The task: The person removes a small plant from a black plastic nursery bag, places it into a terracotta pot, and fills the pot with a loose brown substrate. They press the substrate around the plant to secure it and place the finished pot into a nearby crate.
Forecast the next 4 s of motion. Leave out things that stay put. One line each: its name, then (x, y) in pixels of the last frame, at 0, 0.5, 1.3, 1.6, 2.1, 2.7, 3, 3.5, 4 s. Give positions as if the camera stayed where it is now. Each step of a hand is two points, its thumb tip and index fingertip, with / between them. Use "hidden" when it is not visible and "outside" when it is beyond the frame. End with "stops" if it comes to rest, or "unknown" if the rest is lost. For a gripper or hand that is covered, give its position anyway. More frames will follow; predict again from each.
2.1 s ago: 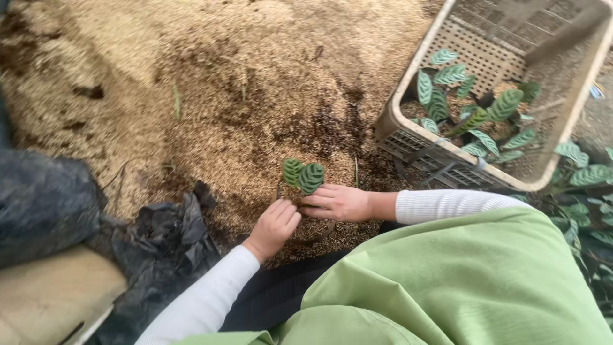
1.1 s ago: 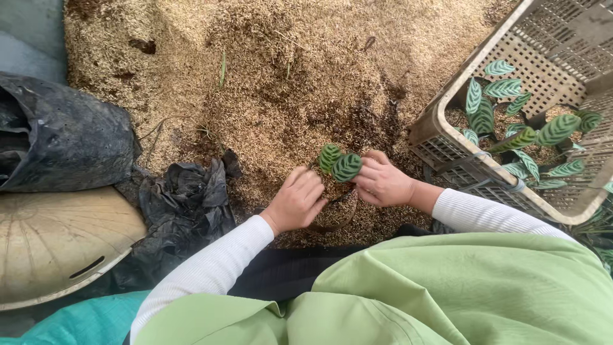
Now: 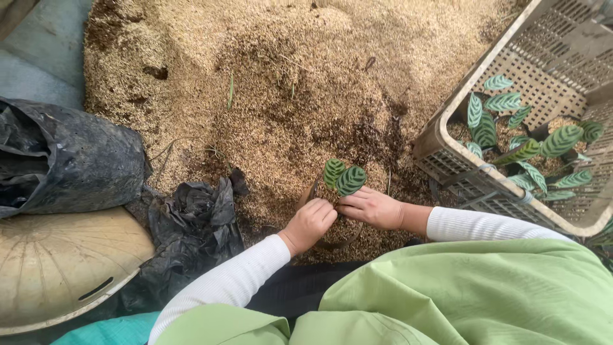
two-leaf plant in black nursery bag: (341, 192) (342, 200) (483, 97) (589, 74) (540, 114) (540, 125) (542, 118) (518, 107) (518, 107)
left hand: (329, 221)/(330, 217) (326, 208)/(316, 197) (458, 112)/(439, 101) (472, 119)/(478, 89) (461, 125)/(485, 94) (460, 129)/(479, 104) (459, 129)/(475, 107) (380, 144)/(372, 148) (284, 204)/(280, 197)
right hand: (354, 220)/(342, 211) (365, 208)/(358, 194) (485, 122)/(486, 106) (612, 83)/(604, 81) (571, 125)/(560, 124) (537, 138)/(546, 141) (545, 130)/(544, 139) (449, 124)/(440, 108) (445, 185)/(439, 173)

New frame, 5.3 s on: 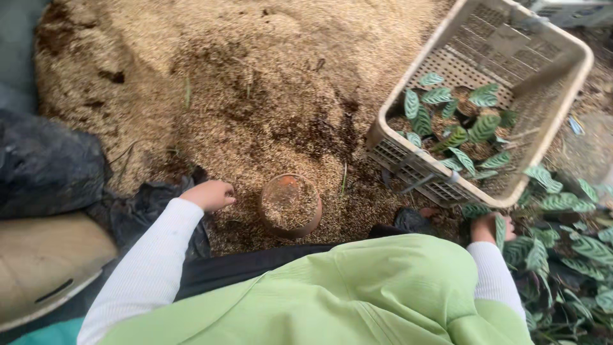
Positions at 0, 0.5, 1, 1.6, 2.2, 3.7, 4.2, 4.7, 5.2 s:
leafy striped plant in black nursery bag: (482, 230) (510, 220) (476, 151) (347, 139) (351, 166) stops
thin pale root strand: hidden hidden hidden hidden hidden hidden (246, 117) (252, 120) (151, 98)
left hand: (233, 201)/(231, 195) (227, 199)/(223, 193) (251, 192)/(248, 186) (245, 190)/(240, 185) (211, 161)/(207, 164) (257, 82)/(247, 91) (246, 139)/(248, 141) (252, 126)/(251, 123) (143, 94)/(149, 93)
right hand: (486, 210)/(497, 212) (523, 215)/(534, 215) (507, 151)/(507, 127) (369, 148)/(357, 132) (397, 158)/(391, 159) (282, 86)/(278, 95) (285, 93)/(294, 96) (257, 114)/(250, 107) (287, 98)/(286, 99)

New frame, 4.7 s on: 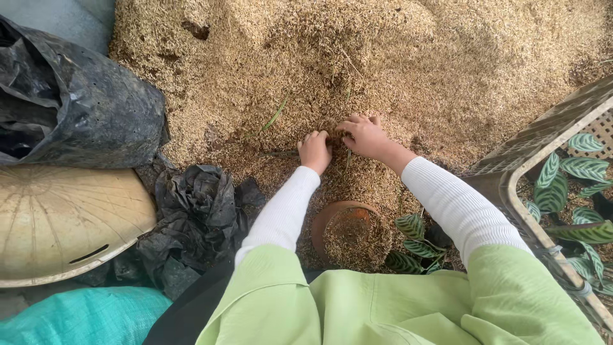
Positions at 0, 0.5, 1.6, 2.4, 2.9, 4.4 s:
thin pale root strand: (331, 139) (239, 101) (172, 191) stops
left hand: (329, 146)/(328, 142) (230, 97)/(236, 96) (247, 125)/(224, 109) (280, 121)/(267, 120) (271, 115)/(252, 127) (287, 146)/(266, 154)
right hand: (343, 140)/(337, 129) (391, 139)/(387, 137) (367, 119)/(370, 112) (418, 103)/(418, 97) (428, 111)/(452, 121) (424, 140)/(442, 142)

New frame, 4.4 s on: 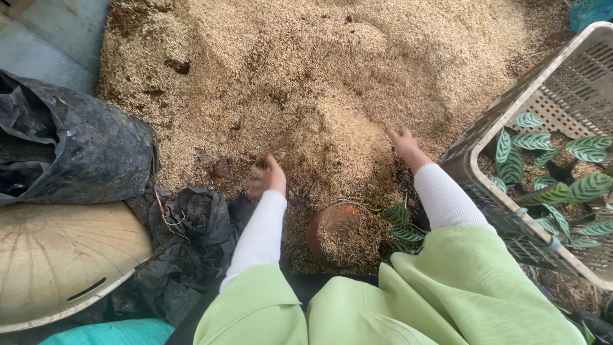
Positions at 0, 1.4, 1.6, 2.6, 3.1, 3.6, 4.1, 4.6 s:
left hand: (267, 155)/(250, 167) (297, 137)/(299, 137) (296, 121)/(286, 114) (275, 135)/(261, 150) (293, 137)/(294, 140) (301, 129)/(311, 131) (306, 119)/(296, 122) (219, 150)/(201, 173)
right hand: (387, 129)/(404, 129) (346, 99)/(342, 104) (349, 83)/(344, 86) (369, 114)/(376, 124) (358, 121)/(361, 130) (347, 105)/(348, 112) (335, 99)/(340, 100) (417, 116)/(438, 124)

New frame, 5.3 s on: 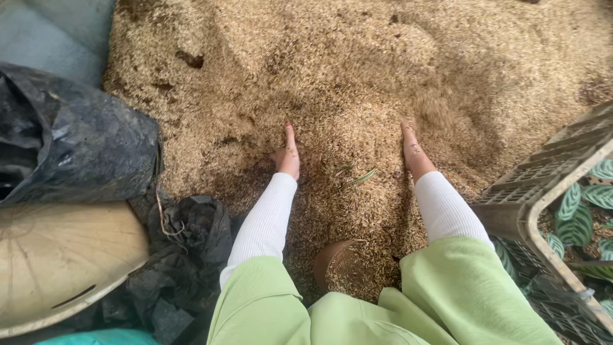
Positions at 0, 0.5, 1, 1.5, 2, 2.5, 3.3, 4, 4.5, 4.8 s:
small dark brown clump: hidden hidden hidden hidden hidden hidden (360, 158) (347, 159) (521, 107) (585, 74)
left hand: (286, 125)/(296, 150) (290, 122)/(280, 137) (310, 120)/(314, 121) (312, 110)/(319, 118) (324, 113)/(324, 117) (352, 124)/(349, 122) (348, 135)/(350, 140) (349, 156)/(345, 140) (328, 159)/(325, 158) (294, 152)/(279, 154)
right hand: (402, 118)/(405, 127) (393, 122)/(391, 134) (382, 103)/(375, 111) (373, 96)/(364, 102) (381, 108)/(374, 118) (367, 124)/(368, 113) (350, 170)/(349, 135) (353, 156)/(356, 143) (523, 92)/(518, 82) (444, 134)/(444, 128)

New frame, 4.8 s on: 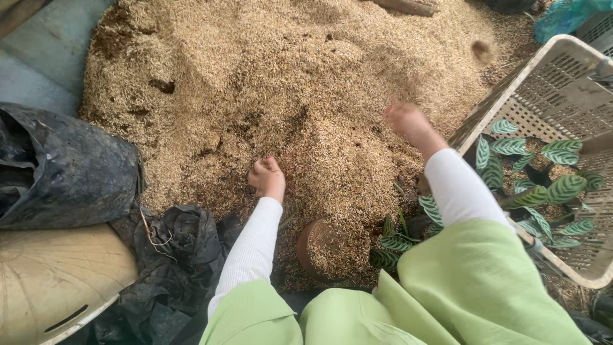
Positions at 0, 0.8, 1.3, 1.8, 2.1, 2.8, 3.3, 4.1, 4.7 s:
left hand: (271, 156)/(259, 161) (296, 148)/(275, 169) (298, 149)/(299, 159) (273, 157)/(263, 172) (284, 195)/(270, 217) (304, 163)/(292, 181) (288, 111)/(293, 123) (242, 145)/(228, 160) (259, 134)/(261, 144)
right hand: (392, 115)/(392, 111) (368, 149)/(365, 159) (352, 132)/(341, 144) (362, 140)/(364, 143) (371, 177)/(384, 186) (365, 168)/(353, 176) (350, 111)/(336, 118) (370, 113)/(385, 123) (352, 125)/(358, 126)

